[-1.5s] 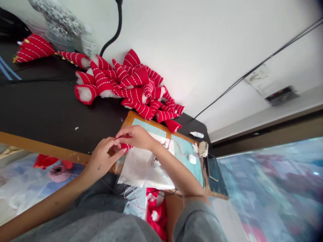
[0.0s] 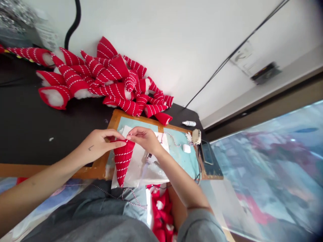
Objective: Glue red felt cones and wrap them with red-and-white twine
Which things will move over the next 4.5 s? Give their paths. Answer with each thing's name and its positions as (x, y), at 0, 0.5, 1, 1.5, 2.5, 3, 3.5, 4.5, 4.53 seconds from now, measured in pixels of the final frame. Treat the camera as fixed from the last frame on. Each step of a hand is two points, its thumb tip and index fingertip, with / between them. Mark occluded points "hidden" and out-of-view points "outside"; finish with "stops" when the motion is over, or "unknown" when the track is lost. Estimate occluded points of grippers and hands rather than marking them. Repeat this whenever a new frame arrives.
red felt cone wrapped in twine: (123, 159) (133, 133) (135, 138) (132, 138) stops
white hot glue gun: (149, 157) (156, 153) (160, 159) (143, 179) (163, 150) stops
left hand: (125, 140)/(123, 140) (131, 142)/(134, 145) (129, 148)/(133, 151) (125, 147)/(130, 152) (126, 144)/(131, 150) (127, 142)/(130, 147) (127, 144)/(131, 148) (130, 145)/(132, 149) (130, 145)/(132, 149)
right hand: (122, 136)/(128, 136) (166, 162)/(165, 146) (159, 166)/(160, 158) (140, 182)/(140, 182) (167, 160)/(164, 154) (140, 155)/(145, 148) (138, 153)/(133, 154) (145, 150)/(136, 146) (145, 151)/(136, 146)

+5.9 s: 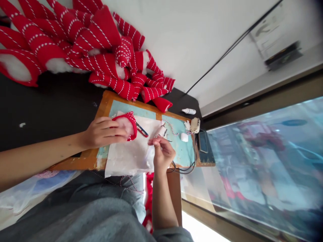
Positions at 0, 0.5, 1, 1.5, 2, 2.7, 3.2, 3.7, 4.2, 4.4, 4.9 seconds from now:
red felt cone wrapped in twine: (127, 126) (124, 125) (124, 123) (124, 124) (119, 116) (125, 124) (125, 119) (122, 117) (122, 118) (112, 110) (109, 110)
left hand: (122, 134)/(126, 141) (123, 136)/(124, 139) (127, 137)/(128, 135) (124, 136)/(122, 135) (122, 126)/(125, 120) (90, 124)/(79, 106) (109, 113)/(110, 108) (121, 119)/(124, 114) (120, 119)/(123, 113) (116, 114)/(121, 105) (104, 91)/(112, 98)
right hand: (154, 139)/(150, 144) (148, 144)/(150, 148) (132, 139)/(133, 133) (132, 139)/(132, 134) (149, 142)/(145, 144) (121, 141)/(116, 122) (115, 126)/(131, 125) (121, 126)/(134, 112) (126, 123)/(132, 113) (114, 119)/(123, 107) (130, 122)/(132, 124)

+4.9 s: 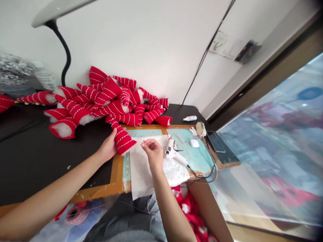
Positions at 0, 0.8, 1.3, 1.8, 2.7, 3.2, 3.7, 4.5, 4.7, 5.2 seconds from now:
red felt cone wrapped in twine: (123, 140) (118, 142) (121, 146) (122, 145) (118, 66) (127, 84) stops
plain red felt cone: (164, 121) (164, 121) (164, 121) (164, 121) (164, 121) (164, 121) (167, 121) (140, 151) (138, 154) (127, 161)
left hand: (118, 126)/(124, 129) (121, 135)/(122, 128) (124, 139)/(127, 132) (121, 138)/(127, 132) (108, 45)/(116, 65) (125, 135)/(118, 131) (112, 175)/(113, 168) (130, 154)/(124, 145) (131, 155)/(126, 145) (134, 154)/(123, 141)
right hand: (142, 142)/(143, 144) (127, 148)/(125, 149) (126, 150)/(123, 150) (130, 158)/(130, 160) (141, 210)/(144, 206) (177, 133)/(180, 123) (167, 120)/(170, 118) (144, 155)/(145, 150) (139, 161)/(143, 153) (136, 155)/(131, 155)

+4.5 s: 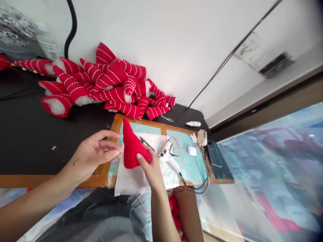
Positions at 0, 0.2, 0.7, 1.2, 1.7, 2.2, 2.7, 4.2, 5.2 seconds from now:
white hot glue gun: (168, 154) (168, 154) (168, 154) (168, 154) (168, 154) (168, 154) (166, 152) (149, 166) (147, 167)
plain red felt cone: (133, 148) (130, 150) (115, 156) (119, 155) (116, 152) (115, 147) (114, 162) (115, 159) (114, 159)
left hand: (119, 151)/(117, 138) (120, 152)/(119, 138) (124, 151)/(117, 133) (119, 152)/(116, 143) (109, 138)/(102, 149) (122, 136)/(126, 134) (125, 137)/(125, 135) (124, 143)/(127, 144) (125, 144)/(126, 145)
right hand: (135, 154)/(138, 148) (129, 158)/(136, 149) (127, 153)/(121, 152) (134, 149)/(130, 151) (121, 164)/(130, 149) (161, 163)/(164, 149) (167, 163)/(172, 147) (143, 172)/(140, 169) (142, 172)/(140, 175)

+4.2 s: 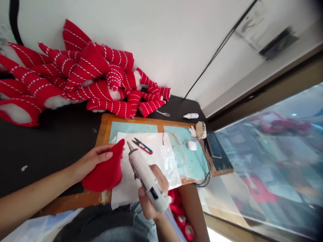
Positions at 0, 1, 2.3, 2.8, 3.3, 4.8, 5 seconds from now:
white hot glue gun: (147, 178) (145, 180) (146, 189) (142, 184) (140, 185) (166, 162) (166, 162)
plain red felt cone: (106, 171) (105, 172) (97, 143) (98, 144) (98, 144) outside outside
left hand: (114, 152)/(119, 150) (116, 153)/(119, 152) (105, 143)/(108, 140) (106, 143)/(110, 141) (106, 143)/(109, 142) (125, 224)/(135, 230) (125, 216)/(130, 223)
right hand: (141, 187)/(136, 183) (139, 187)/(137, 190) (133, 197)/(138, 198) (136, 191)/(137, 196) (135, 191)/(138, 196) (181, 241)/(179, 218) outside/(167, 217)

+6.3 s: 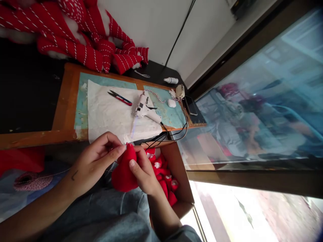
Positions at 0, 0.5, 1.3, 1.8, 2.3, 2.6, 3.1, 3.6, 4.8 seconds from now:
plain red felt cone: (125, 171) (126, 169) (121, 161) (122, 163) (126, 179) (124, 185) (122, 177) (119, 175) (118, 169)
red-and-white twine strand: (125, 145) (124, 144) (111, 159) (110, 161) (116, 154) (114, 154) (114, 152) (112, 151) (107, 153)
left hand: (126, 146)/(119, 151) (127, 145)/(119, 148) (116, 145)/(111, 140) (118, 151)/(115, 143) (115, 157)/(109, 156) (119, 159)/(118, 154) (112, 153)/(108, 153) (112, 152)/(110, 146) (115, 160)/(118, 151)
right hand: (128, 161)/(125, 153) (123, 159)/(123, 151) (117, 160)/(112, 154) (110, 168)/(117, 154) (122, 156)/(121, 142) (121, 158)/(118, 141) (113, 162)/(121, 155) (114, 162)/(113, 159) (114, 162)/(111, 160)

